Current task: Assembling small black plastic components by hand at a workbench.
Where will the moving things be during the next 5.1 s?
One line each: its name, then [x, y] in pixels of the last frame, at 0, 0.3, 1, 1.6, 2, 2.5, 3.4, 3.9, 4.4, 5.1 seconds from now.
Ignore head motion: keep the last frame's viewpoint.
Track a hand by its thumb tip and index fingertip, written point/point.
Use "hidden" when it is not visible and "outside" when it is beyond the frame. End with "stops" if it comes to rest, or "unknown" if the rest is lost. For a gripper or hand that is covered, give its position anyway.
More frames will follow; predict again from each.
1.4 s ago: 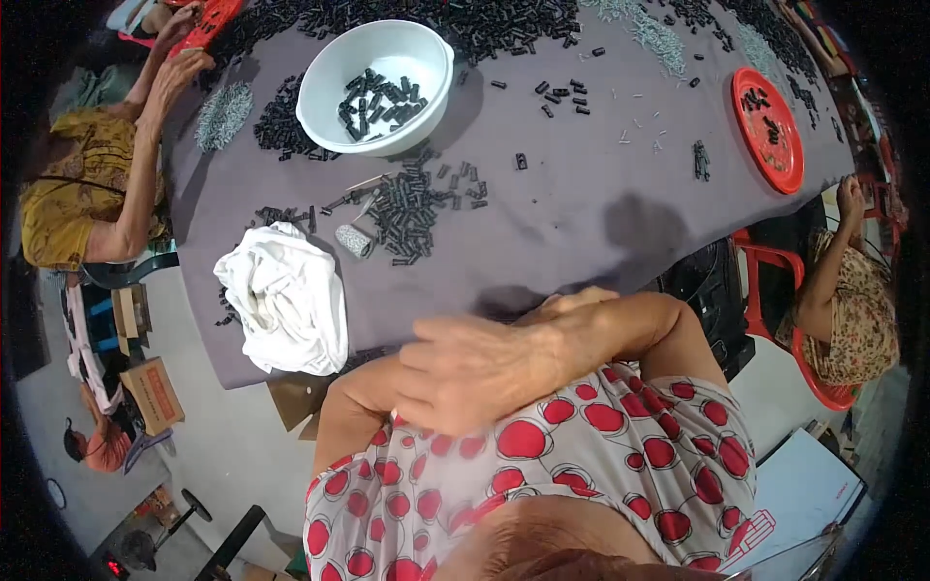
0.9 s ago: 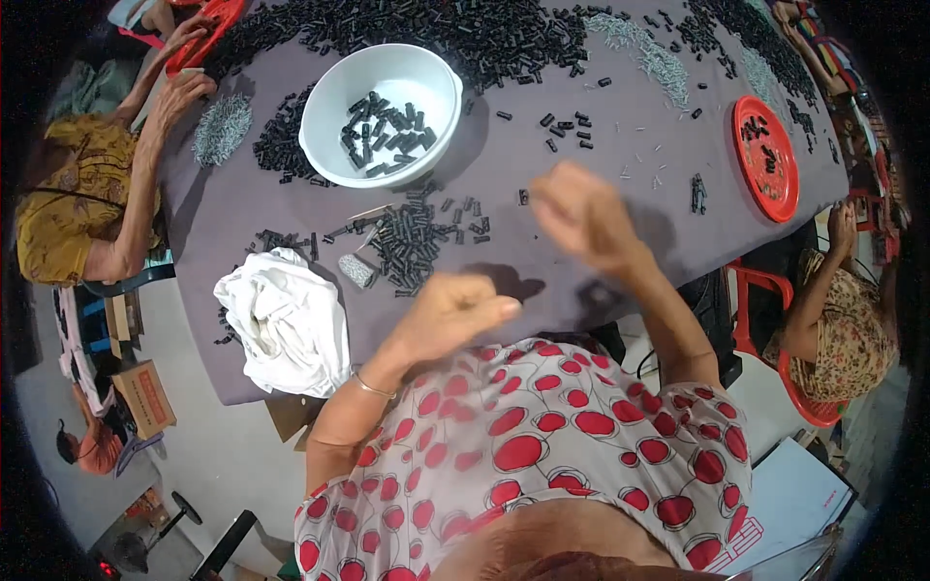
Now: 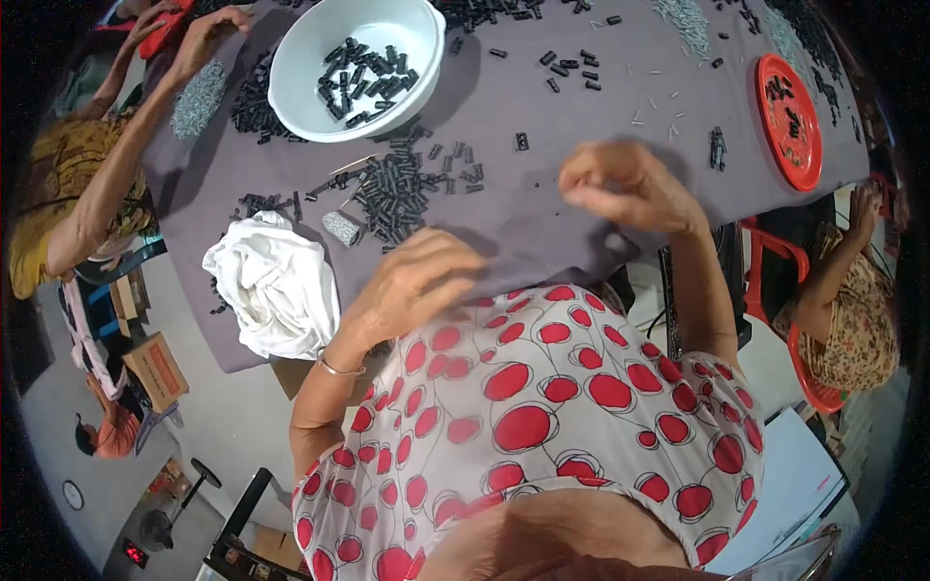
small black plastic tube: [522, 141] [522, 141] [517, 139] [499, 197] [491, 204] [490, 214] hidden hidden [496, 209] [502, 233]
small black plastic tube: [552, 84] [552, 84] [552, 84] [552, 84] [552, 84] [547, 89] [528, 163] stops
thin silver metal pin: hidden hidden hidden hidden hidden hidden hidden hidden [517, 199] [514, 224]
left hand: [468, 289]/[474, 265] [460, 294]/[464, 269] [469, 247]/[474, 229] [489, 203]/[503, 195] [487, 210]/[494, 203] [489, 225]/[491, 212] [501, 247]/[501, 240] [500, 252]/[505, 244] [489, 221]/[496, 202] [498, 244]/[501, 224]
right hand: [574, 198]/[570, 190] [554, 215]/[547, 202] [527, 149]/[523, 133] [514, 212]/[504, 186] [549, 160]/[544, 148] [552, 95]/[546, 83] [647, 94]/[650, 85] [631, 78]/[635, 76] [543, 202]/[541, 192] [534, 234]/[523, 221]

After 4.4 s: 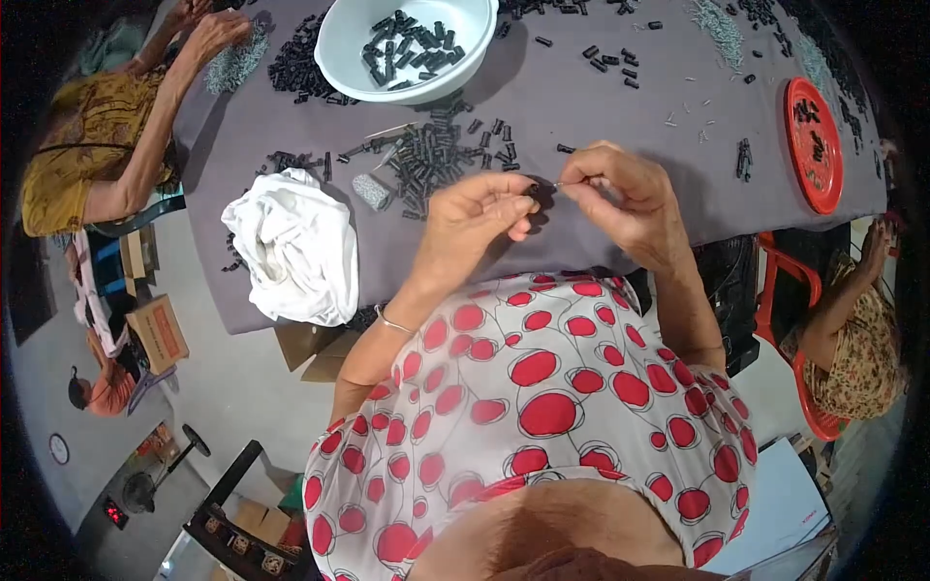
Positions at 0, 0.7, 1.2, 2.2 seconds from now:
small black plastic tube: [532, 190] [537, 210] [540, 220] [534, 203]
small black plastic tube: [565, 148] [565, 148] [565, 148] [560, 183]
thin silver metal pin: [552, 183] [547, 207] [545, 217] [539, 200]
left hand: [522, 202]/[530, 186] [529, 226]/[533, 207] [532, 230]/[540, 221] [529, 213]/[536, 202]
right hand: [577, 189]/[577, 178] [566, 218]/[558, 204] [613, 161]/[610, 147] [575, 185]/[566, 170]

